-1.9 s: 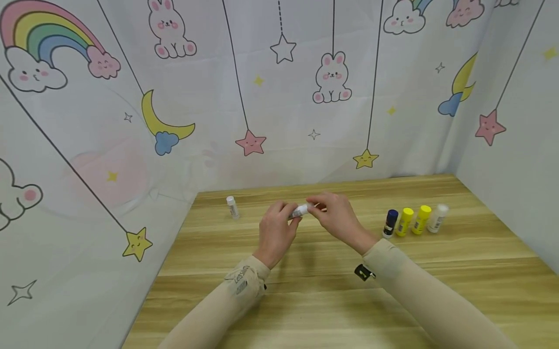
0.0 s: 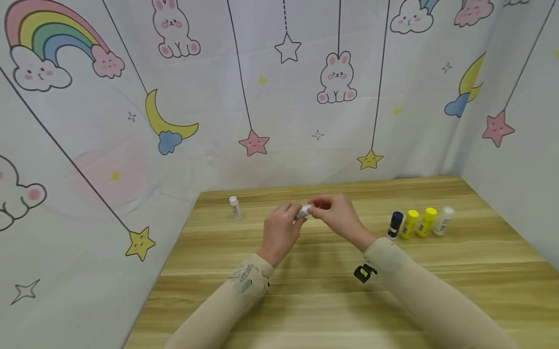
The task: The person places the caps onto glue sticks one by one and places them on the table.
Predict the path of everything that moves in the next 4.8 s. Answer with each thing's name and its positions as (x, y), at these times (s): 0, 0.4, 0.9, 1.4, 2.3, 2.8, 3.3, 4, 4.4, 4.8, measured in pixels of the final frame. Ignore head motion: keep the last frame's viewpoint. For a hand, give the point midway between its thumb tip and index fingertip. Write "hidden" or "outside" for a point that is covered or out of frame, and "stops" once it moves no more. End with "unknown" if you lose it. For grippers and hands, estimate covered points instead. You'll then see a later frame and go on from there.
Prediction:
white glue stick: (303, 212) (305, 211) (309, 216) (316, 222) (332, 229) (341, 232) (351, 232) (362, 232) (366, 231) (371, 231)
left hand: (299, 213) (300, 209) (295, 205) (290, 201) (280, 197) (272, 196) (263, 195) (250, 195) (243, 195) (238, 192)
right hand: (303, 206) (307, 204) (310, 207) (317, 212) (332, 217) (339, 220) (349, 219) (356, 219) (359, 218) (363, 217)

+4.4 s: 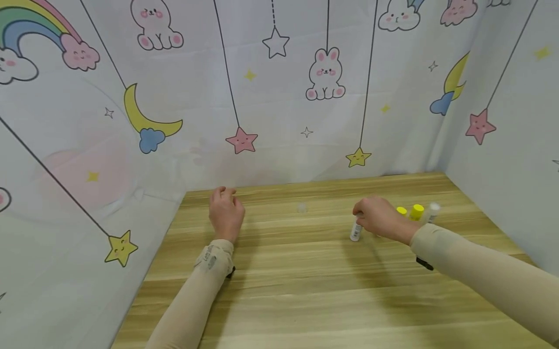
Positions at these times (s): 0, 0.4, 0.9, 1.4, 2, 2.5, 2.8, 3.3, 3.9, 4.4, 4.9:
white glue stick: (356, 230) (361, 229) (365, 229) (366, 228) stops
white glue stick: (223, 206) (223, 206) (223, 206) (221, 202) (219, 203) (218, 202) (218, 201) (220, 199) (224, 197) (228, 196) (230, 196)
left hand: (231, 194) (225, 192) (221, 193) (220, 197) (220, 203) (220, 202) (219, 200) (220, 197) (226, 194) (228, 194) (231, 194)
right hand: (349, 216) (353, 215) (357, 215) (357, 213) (352, 206) (344, 202) (336, 201) (329, 198) (317, 195) (307, 197) (300, 202)

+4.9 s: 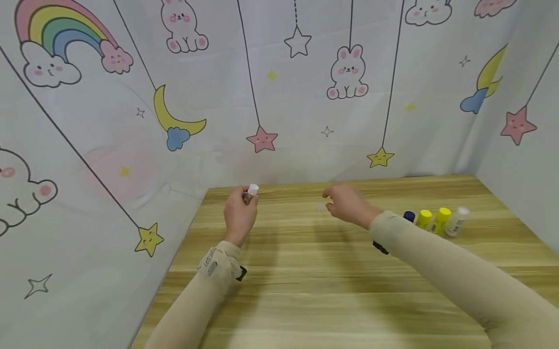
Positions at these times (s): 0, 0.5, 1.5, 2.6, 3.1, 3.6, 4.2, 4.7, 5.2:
white glue stick: (251, 194) (257, 194) (268, 197) (275, 203) (281, 203) (286, 204) (294, 206) (299, 205) (302, 206)
clear glue stick cap: (321, 207) (321, 207) (319, 208) (325, 208) (331, 202) (327, 199) (323, 200) stops
left hand: (251, 191) (257, 192) (267, 194) (275, 201) (281, 201) (287, 202) (294, 204) (299, 205) (302, 205)

